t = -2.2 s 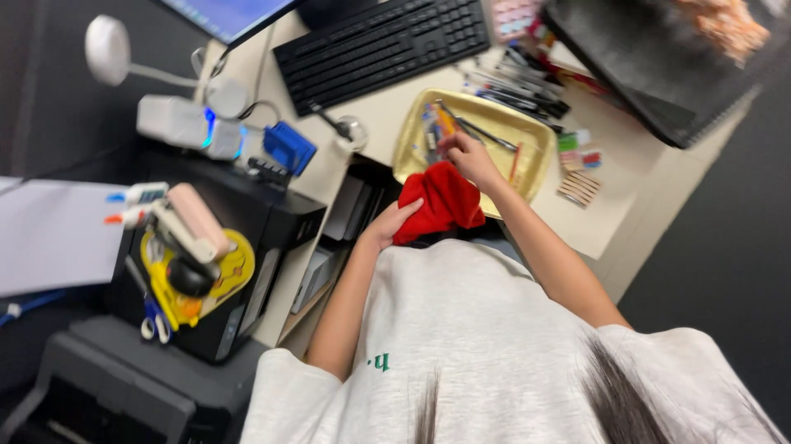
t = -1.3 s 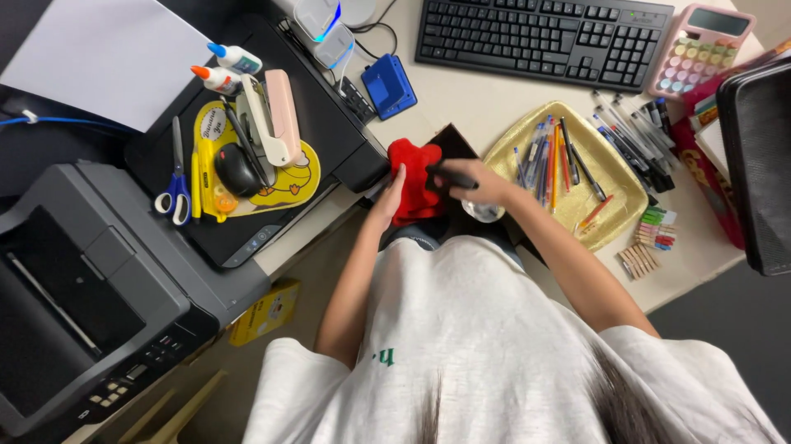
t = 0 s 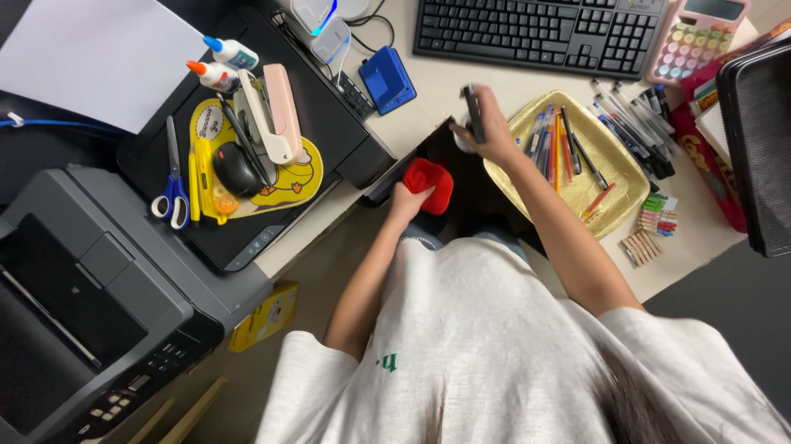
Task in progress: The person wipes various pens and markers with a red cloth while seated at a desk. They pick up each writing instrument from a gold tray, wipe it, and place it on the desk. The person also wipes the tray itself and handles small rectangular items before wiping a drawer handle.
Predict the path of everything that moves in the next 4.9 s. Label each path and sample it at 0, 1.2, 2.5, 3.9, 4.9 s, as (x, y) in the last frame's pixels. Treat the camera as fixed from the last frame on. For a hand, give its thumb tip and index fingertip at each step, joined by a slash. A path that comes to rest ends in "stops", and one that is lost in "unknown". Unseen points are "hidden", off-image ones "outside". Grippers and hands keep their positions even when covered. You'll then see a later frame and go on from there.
red cloth: (429, 185) (498, 174) (593, 213) (552, 208) (513, 205)
clear spray bottle with black nozzle: (470, 126) (440, 59) stops
blue pen with clear barrel: hidden hidden (523, 156) (545, 198) (588, 95)
left hand: (434, 184)/(430, 177) (489, 153)/(489, 147) (500, 153)/(506, 149) (554, 198)/(555, 188) (597, 114)/(603, 104)
right hand: (452, 127)/(466, 94) (515, 183)/(501, 181) (580, 193)/(610, 167) (579, 201)/(566, 191) (526, 190)/(515, 186)

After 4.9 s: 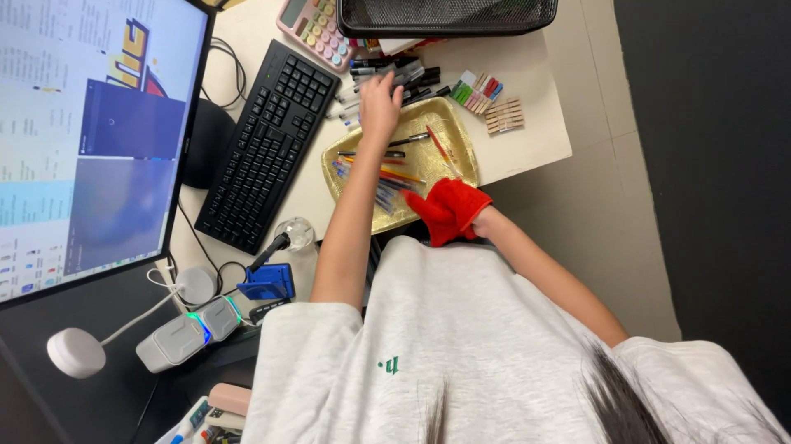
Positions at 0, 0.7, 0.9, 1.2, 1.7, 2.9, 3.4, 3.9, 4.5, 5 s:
red cloth: (450, 210) (466, 189) (468, 195) (468, 186) (494, 164) (458, 211) (463, 189) (479, 158) (468, 183) (456, 217)
black pen: (381, 154) (381, 154) (384, 159) (448, 165) (484, 185) (393, 63) hidden hidden hidden hidden
black pen with clear cap: (405, 141) (405, 141) (405, 141) (405, 141) (405, 141) (405, 141) (405, 138) (471, 190) (457, 150) (394, 87)
left hand: (399, 85)/(392, 73) (383, 153)/(386, 147) (380, 155)/(384, 151) (442, 175)/(440, 160) (482, 219)/(483, 183) (407, 83)/(399, 70) (388, 150)/(391, 144) (472, 214)/(465, 185) (457, 164)/(445, 157) (399, 87)/(395, 86)
right hand: (440, 193)/(433, 198) (465, 169)/(455, 168) (463, 173)/(453, 173) (460, 168)/(445, 162) (503, 135)/(490, 145) (452, 184)/(437, 188) (446, 183)/(440, 174) (484, 130)/(471, 135) (458, 155)/(438, 154) (445, 189)/(429, 197)

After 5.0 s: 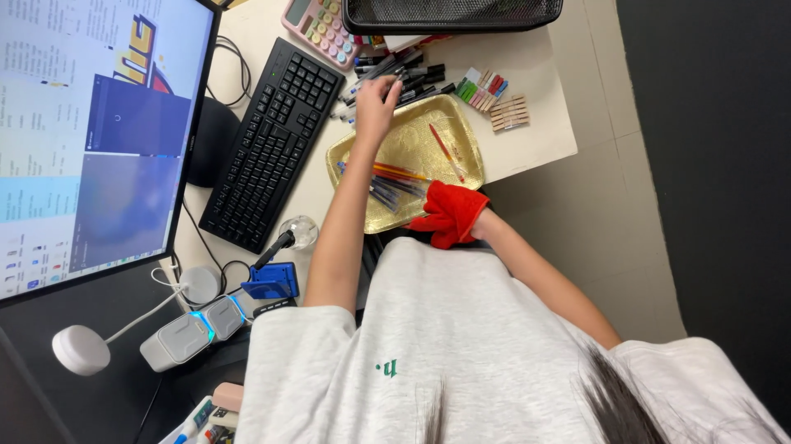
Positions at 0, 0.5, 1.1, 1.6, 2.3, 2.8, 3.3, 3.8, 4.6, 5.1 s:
red cloth: (452, 212) (465, 192) (473, 164) (480, 158) (458, 192) (471, 181) (463, 165) (481, 135) (453, 172) (452, 192)
red pen with clear cap: hidden (393, 173) (460, 187) (466, 184) (399, 74) (396, 83) stops
yellow pencil: (398, 174) (398, 174) (398, 174) (398, 174) (398, 174) (401, 126) (413, 128) (453, 154) (454, 106) (417, 46)
left hand: (394, 82)/(390, 81) (387, 165)/(392, 159) (467, 203)/(462, 178) (467, 203)/(456, 185) (411, 88)/(414, 92) (394, 141)/(399, 135) (409, 149)/(405, 146) (459, 176)/(460, 173) (455, 99)/(456, 100) (418, 63)/(415, 45)
right hand: (441, 184)/(426, 193) (441, 196)/(431, 195) (468, 145)/(463, 147) (481, 127)/(467, 140) (437, 175)/(433, 181) (455, 158)/(456, 168) (451, 147)/(437, 155) (480, 99)/(470, 110) (440, 153)/(428, 148) (432, 180)/(430, 185)

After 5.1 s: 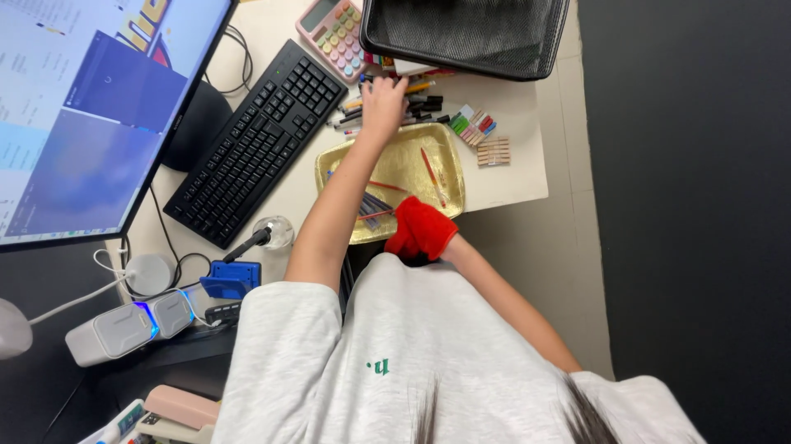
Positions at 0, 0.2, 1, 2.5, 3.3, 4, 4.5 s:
red cloth: (420, 229) (427, 219) (439, 193) (424, 224) (446, 217) (445, 201) (463, 209)
yellow pencil: (407, 89) (385, 86) stops
red pen with clear cap: (386, 186) (386, 186) (367, 187) (405, 98) (411, 118) stops
blue pen with clear barrel: hidden hidden hidden hidden (378, 199) (405, 187) (399, 184)
left hand: (406, 103)/(405, 86) (382, 133)/(382, 122) (373, 179)/(370, 178) (410, 108)/(402, 107) (371, 197)/(376, 186) (413, 187)/(408, 188) (406, 194)/(401, 203)
right hand: (402, 216)/(400, 220) (413, 197)/(407, 205) (431, 160)/(416, 174) (414, 202)/(406, 201) (427, 198)/(427, 203) (432, 192)/(423, 182) (446, 201)/(441, 182)

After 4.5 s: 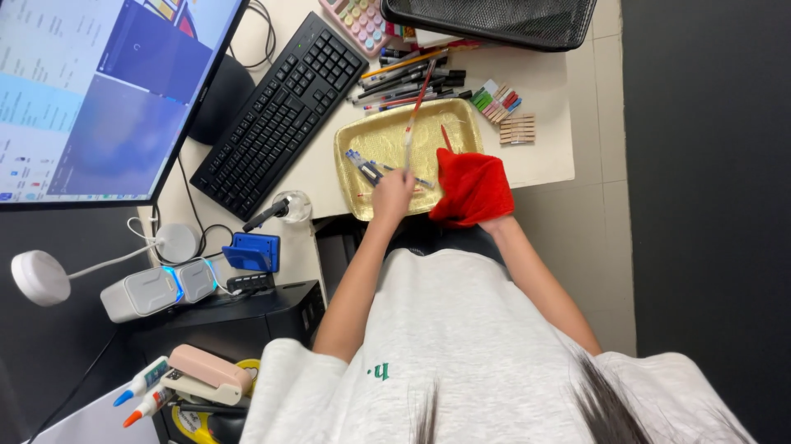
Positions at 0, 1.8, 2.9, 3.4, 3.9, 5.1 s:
red cloth: (472, 189) (462, 211) (462, 176) (469, 166) (461, 185) (467, 196)
blue pen with clear barrel: (408, 163) (378, 54) hidden hidden hidden hidden
blue pen with clear barrel: (410, 178) (410, 178) (399, 138) (445, 191) (443, 137) hidden
left hand: (414, 173)/(409, 183) (388, 82)/(394, 67) (392, 155)/(387, 150) (455, 214)/(450, 200) (448, 169)/(438, 158) (376, 172)/(374, 161)
right hand: (455, 180)/(451, 161) (436, 212)/(432, 200) (420, 176)/(423, 140) (477, 130)/(460, 133) (455, 150)/(432, 153) (439, 197)/(441, 183)

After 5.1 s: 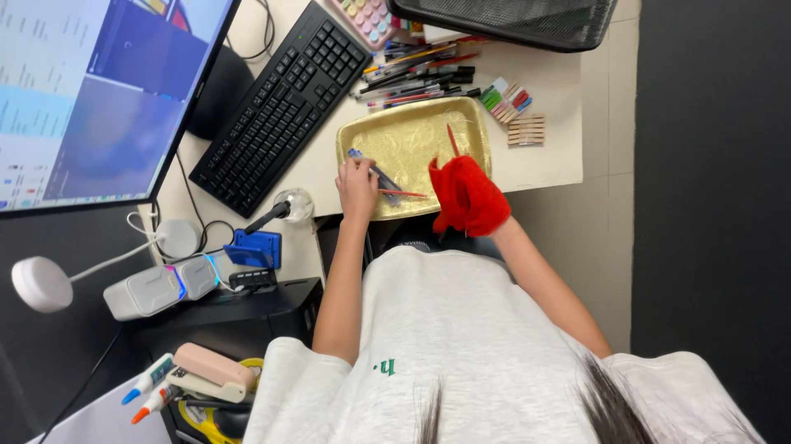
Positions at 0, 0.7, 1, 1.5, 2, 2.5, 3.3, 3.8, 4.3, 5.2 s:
red cloth: (467, 197) (458, 177) (472, 170) (461, 175) (447, 205) (461, 191) (443, 187) (463, 176) (455, 176) (475, 190)
red pen with clear cap: (398, 192) (431, 198) (458, 202) (449, 135) (434, 72) hidden hidden hidden hidden hidden
blue pen with clear barrel: hidden hidden hidden hidden hidden (365, 171) (434, 163) (421, 165) (405, 171) (394, 74)
left hand: (375, 175)/(373, 164) (435, 202)/(434, 198) (464, 219)/(457, 205) (452, 163)/(438, 155) (425, 83)/(421, 79) (364, 157)/(358, 159) (431, 192)/(428, 191) (405, 165)/(409, 164) (395, 152)/(410, 164) (415, 93)/(404, 71)
right hand: (439, 199)/(441, 185) (451, 158)/(438, 159) (469, 140)/(461, 144) (459, 145)/(434, 145) (426, 226)/(412, 187) (440, 204)/(437, 168) (423, 190)/(422, 178) (458, 147)/(457, 151) (435, 168)/(426, 155) (445, 197)/(454, 163)

